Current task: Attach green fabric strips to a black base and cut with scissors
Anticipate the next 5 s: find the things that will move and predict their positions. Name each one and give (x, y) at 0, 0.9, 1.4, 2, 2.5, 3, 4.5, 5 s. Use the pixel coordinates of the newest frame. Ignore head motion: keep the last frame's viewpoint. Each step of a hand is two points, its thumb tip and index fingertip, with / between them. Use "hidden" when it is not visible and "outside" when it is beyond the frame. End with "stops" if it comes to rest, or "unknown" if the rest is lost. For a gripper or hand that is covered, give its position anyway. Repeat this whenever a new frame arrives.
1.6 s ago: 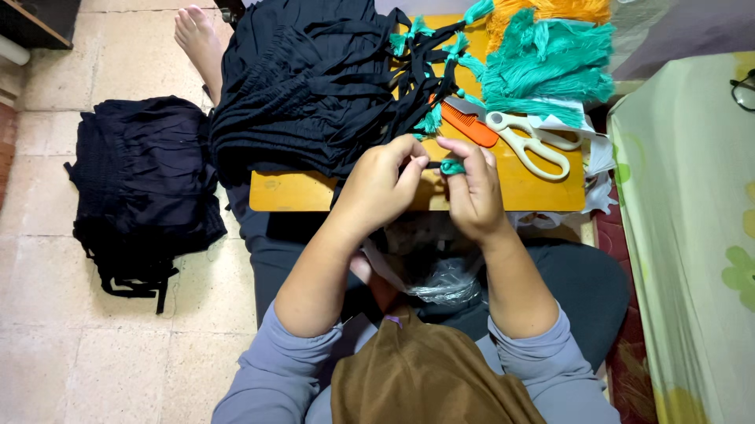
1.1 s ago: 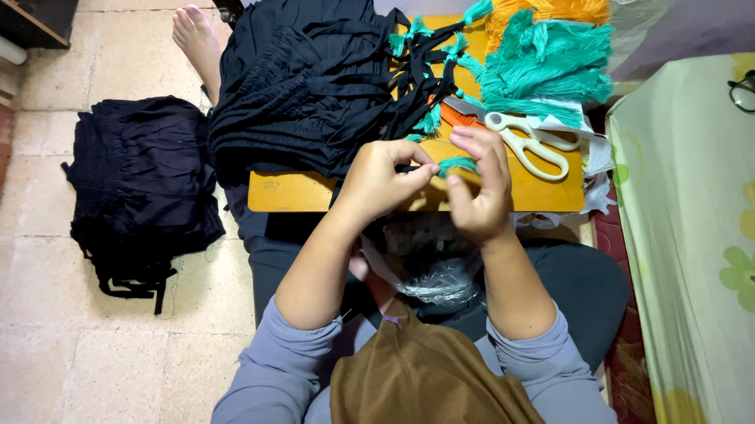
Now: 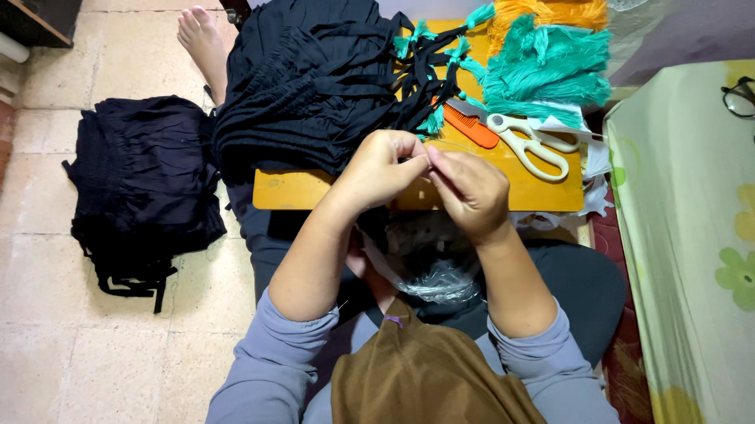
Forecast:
green tassel on black drawstring: hidden hidden (430, 181) (422, 172) (415, 177) (409, 174) hidden hidden
orange comb: (470, 126) (470, 126) (458, 119) (484, 113) (418, 163) (414, 193) (454, 115) (454, 115)
left hand: (428, 160)/(428, 166) (427, 155)/(446, 152) (428, 153)/(448, 145) (413, 144)/(438, 137) (412, 143)/(441, 142) (406, 140)/(429, 154) (430, 165)/(441, 187) (436, 164)/(448, 184)
right hand: (425, 170)/(424, 158) (431, 171)/(432, 168) (471, 133)/(476, 132) (515, 134)/(520, 122) (449, 154)/(444, 158) (450, 185)/(443, 186) (447, 135)/(434, 145) (458, 131)/(450, 138)

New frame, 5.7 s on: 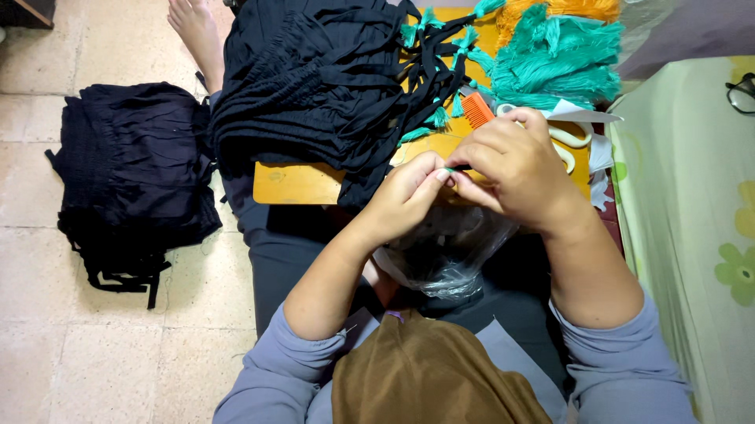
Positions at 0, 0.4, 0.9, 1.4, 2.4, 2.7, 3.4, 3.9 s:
green tassel on black drawstring: (449, 172) (454, 174) (418, 137) (418, 137) (447, 155) (431, 149) (429, 152) (456, 168)
left hand: (445, 169)/(447, 184) (451, 168)/(452, 184) (414, 148)/(422, 157) (418, 140)/(426, 153) (442, 157)/(448, 163) (424, 149)/(431, 155) (423, 153)/(423, 157) (441, 168)/(460, 163)
right hand: (449, 172)/(454, 162) (451, 175)/(456, 166) (466, 140)/(468, 134) (468, 146)/(475, 143) (439, 164)/(437, 163) (424, 167)/(443, 156) (446, 169)/(444, 160) (436, 179)/(439, 178)

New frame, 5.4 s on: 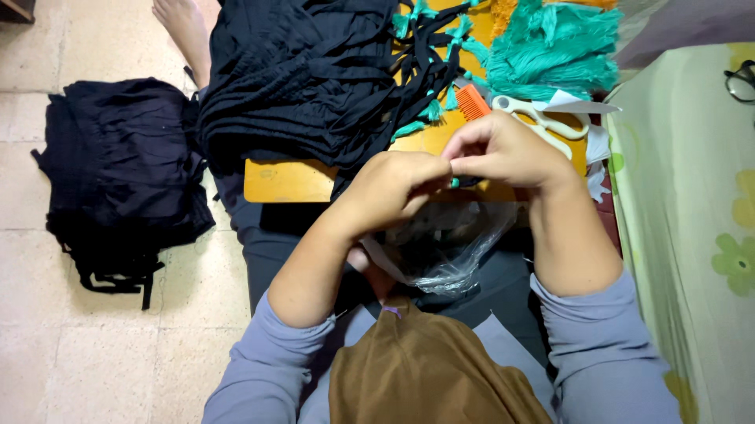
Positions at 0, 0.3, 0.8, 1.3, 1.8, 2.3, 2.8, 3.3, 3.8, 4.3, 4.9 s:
green tassel on black drawstring: (455, 183) (426, 152) (431, 137) (429, 140) (435, 137) (419, 148) (424, 148) (424, 155) (425, 162) (423, 161) (430, 163)
left hand: (436, 183)/(454, 170) (429, 147)/(436, 150) (421, 140)/(428, 144) (408, 142)/(426, 136) (432, 140)/(426, 139) (402, 118)/(416, 117) (417, 134)/(413, 143) (431, 139)/(435, 139) (434, 158)/(441, 157) (431, 152)/(433, 155) (428, 150)/(433, 151)
right hand: (448, 171)/(445, 169) (436, 158)/(433, 149) (440, 152)/(437, 148) (445, 134)/(451, 139) (439, 135)/(445, 137) (441, 139)/(444, 140) (441, 145)/(440, 147) (437, 144)/(441, 148) (451, 135)/(447, 126) (436, 155)/(443, 155) (435, 150)/(438, 151)

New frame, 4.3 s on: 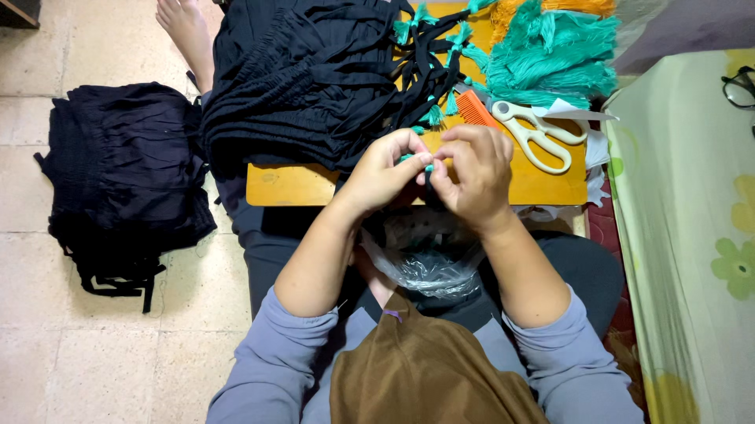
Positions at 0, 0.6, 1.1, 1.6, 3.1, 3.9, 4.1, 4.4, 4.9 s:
green tassel on black drawstring: (422, 165) (429, 167) (424, 168) (423, 162) (435, 143) (431, 168) (431, 167) (425, 173) (431, 148)

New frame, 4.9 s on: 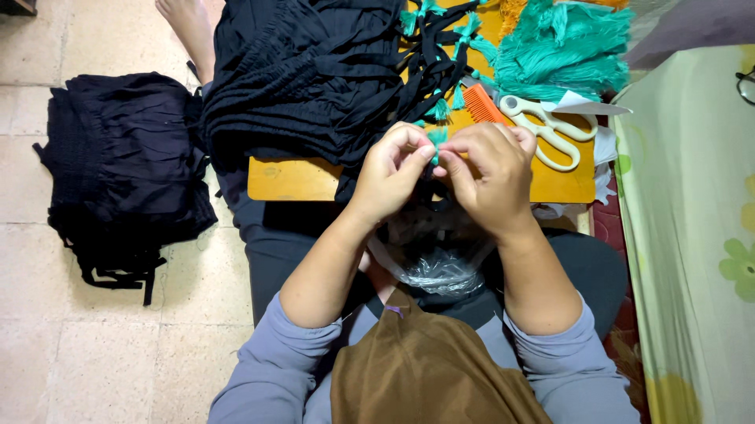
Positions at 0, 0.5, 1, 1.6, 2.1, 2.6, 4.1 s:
green tassel on black drawstring: (436, 144) (453, 131) (486, 136) (491, 128) (461, 142) (454, 154) (463, 142)
green tassel on black drawstring: (414, 127) (414, 127) (414, 127) (414, 127) (437, 99) (439, 114) (444, 130)
left hand: (430, 146)/(431, 152) (438, 161)/(434, 153) (448, 160)/(445, 148) (394, 153)/(388, 139) (429, 124)/(431, 121) (429, 133)/(429, 130) (433, 154)/(440, 160)
right hand: (438, 150)/(443, 152) (471, 140)/(477, 141) (461, 131)/(457, 131) (462, 132)/(463, 123) (436, 142)/(437, 126) (427, 154)/(442, 134) (443, 139)/(457, 115)

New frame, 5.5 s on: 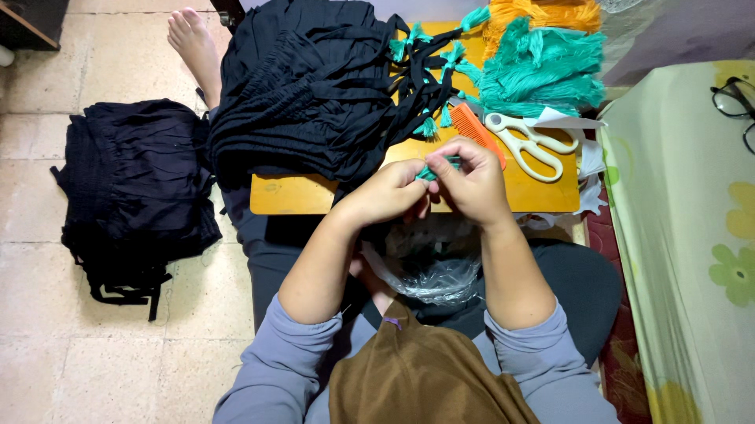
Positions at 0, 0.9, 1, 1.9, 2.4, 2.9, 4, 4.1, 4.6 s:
green tassel on black drawstring: (434, 171) (443, 163) (435, 173) (428, 160) (431, 159) (422, 150) (426, 156) stops
green tassel on black drawstring: (429, 171) (441, 161) (432, 171) (425, 158) (426, 156) (419, 147) (423, 154) stops
white-handled scissors: (519, 135) (519, 135) (519, 135) (519, 135) (519, 135) (501, 134) (467, 198) (469, 199) (473, 202)
left hand: (429, 187)/(435, 196) (430, 186)/(441, 195) (432, 185)/(440, 198) (427, 169)/(437, 186) (429, 174)/(436, 191) (422, 165)/(434, 176) (426, 165)/(432, 180) (427, 165)/(433, 180) (431, 166)/(443, 181)
right hand: (433, 155)/(432, 157) (422, 163)/(426, 145) (435, 147)/(435, 145) (440, 146)/(438, 130) (454, 145)/(457, 133) (518, 168)/(528, 137) (476, 243)/(471, 197) (478, 242)/(473, 199) (480, 235)/(474, 203)

